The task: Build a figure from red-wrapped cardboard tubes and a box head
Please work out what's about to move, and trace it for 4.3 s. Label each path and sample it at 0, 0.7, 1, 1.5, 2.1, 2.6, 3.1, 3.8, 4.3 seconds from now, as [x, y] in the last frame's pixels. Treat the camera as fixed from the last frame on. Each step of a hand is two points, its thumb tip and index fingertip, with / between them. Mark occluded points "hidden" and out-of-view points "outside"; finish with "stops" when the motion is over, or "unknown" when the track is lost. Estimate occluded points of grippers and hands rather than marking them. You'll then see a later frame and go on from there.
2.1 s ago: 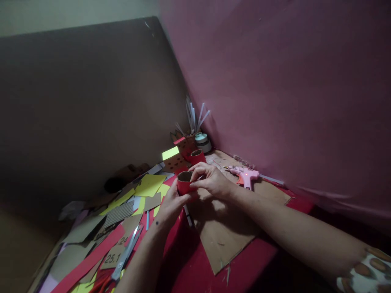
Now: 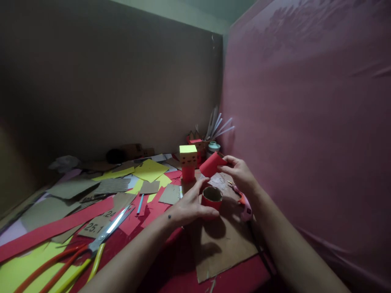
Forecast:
red-wrapped cardboard tube: [212, 199] [211, 203] [211, 203] [211, 203] [211, 203] [211, 203] [211, 203] [211, 203] [217, 180]
red-wrapped cardboard tube: [211, 165] [205, 166] [212, 164] [207, 167] [205, 169] [209, 171] [219, 161] [206, 170] [189, 160]
left hand: [220, 213]/[214, 180] [200, 177]/[201, 172] [199, 175]/[192, 165] [202, 172]/[192, 164] [195, 171]/[200, 172] [200, 173]/[203, 174] [197, 192]/[198, 184] [206, 183]/[203, 164] [191, 169]/[187, 159]
right hand: [218, 167]/[220, 166] [212, 174]/[211, 169] [220, 166]/[216, 161] [215, 172]/[217, 172] [212, 179]/[221, 157] [206, 183]/[213, 158] [215, 160]/[220, 155] [210, 175]/[212, 159] [211, 179]/[213, 168]

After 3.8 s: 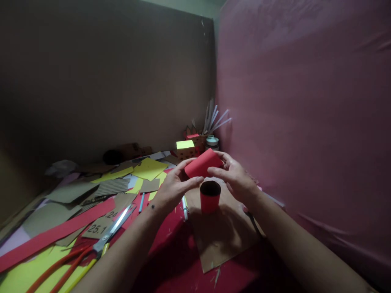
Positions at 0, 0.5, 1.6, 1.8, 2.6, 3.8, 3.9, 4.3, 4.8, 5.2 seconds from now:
red-wrapped cardboard tube: [210, 198] [215, 173] hidden hidden [213, 162] stops
red-wrapped cardboard tube: [203, 164] [185, 155] [199, 163] [202, 165] hidden [200, 148] stops
left hand: [204, 177]/[200, 159] [188, 165]/[184, 154] [202, 173]/[194, 163] [203, 174]/[192, 162] [201, 181]/[193, 176] [191, 166]/[185, 157] stops
right hand: [207, 169]/[209, 153] [210, 173]/[211, 162] [209, 161]/[210, 159] [210, 163]/[208, 164] unknown

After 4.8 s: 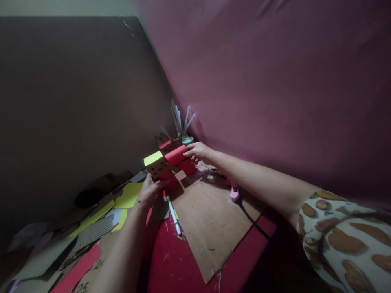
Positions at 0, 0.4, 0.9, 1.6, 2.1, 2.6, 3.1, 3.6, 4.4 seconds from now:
left hand: [171, 179]/[164, 170] [171, 179]/[165, 171] [172, 180]/[166, 171] [169, 182]/[163, 171] [141, 184]/[139, 187] [170, 209]/[174, 216] [184, 216]/[180, 194] [173, 215]/[178, 193] [174, 212]/[180, 192]
right hand: [184, 156]/[181, 154] [182, 154]/[181, 154] [183, 155]/[182, 154] [186, 150]/[186, 149] [168, 180]/[167, 180] [169, 224]/[161, 221] [172, 208]/[173, 207] [176, 205]/[174, 207] [178, 204]/[179, 201]

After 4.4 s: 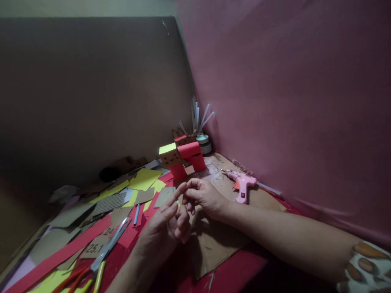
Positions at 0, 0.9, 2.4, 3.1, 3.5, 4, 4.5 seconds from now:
left hand: [180, 201]/[187, 184] [170, 198]/[185, 200] [171, 199]/[176, 209] [170, 199]/[173, 210] [170, 200]/[172, 212] [172, 199]/[177, 209] [169, 198]/[183, 197]
right hand: [184, 195]/[186, 192] [185, 194]/[184, 196] [179, 204]/[178, 209] [182, 202]/[183, 206] [177, 207]/[178, 208] [182, 203]/[179, 205] [182, 197]/[181, 196]

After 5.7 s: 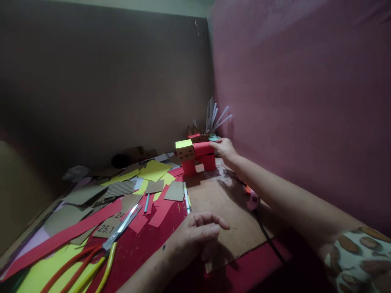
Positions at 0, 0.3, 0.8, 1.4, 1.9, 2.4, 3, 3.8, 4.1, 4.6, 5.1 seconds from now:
red-wrapped cardboard tube: [209, 163] [209, 163] [209, 163] [209, 163] [209, 163] [210, 155] [212, 145] [228, 149] [227, 150] [215, 156] [214, 158]
red-wrapped cardboard tube: [205, 149] [204, 149] [216, 150] [212, 187] [215, 188] [218, 186] stops
yellow-topped box head on a red tube: [186, 156] [186, 156] [186, 156] [186, 156] [186, 156] [186, 156] [186, 156] [186, 156] [186, 156] [188, 154] [168, 167]
left hand: [221, 228]/[228, 228] [220, 227]/[226, 228] [213, 213]/[218, 213] [210, 206]/[212, 207] [211, 209]/[214, 208] [212, 210]/[213, 208] [209, 209]/[212, 207] [195, 188]/[191, 183] [188, 166]/[177, 155] [196, 166]/[191, 155] [175, 187]/[178, 171]

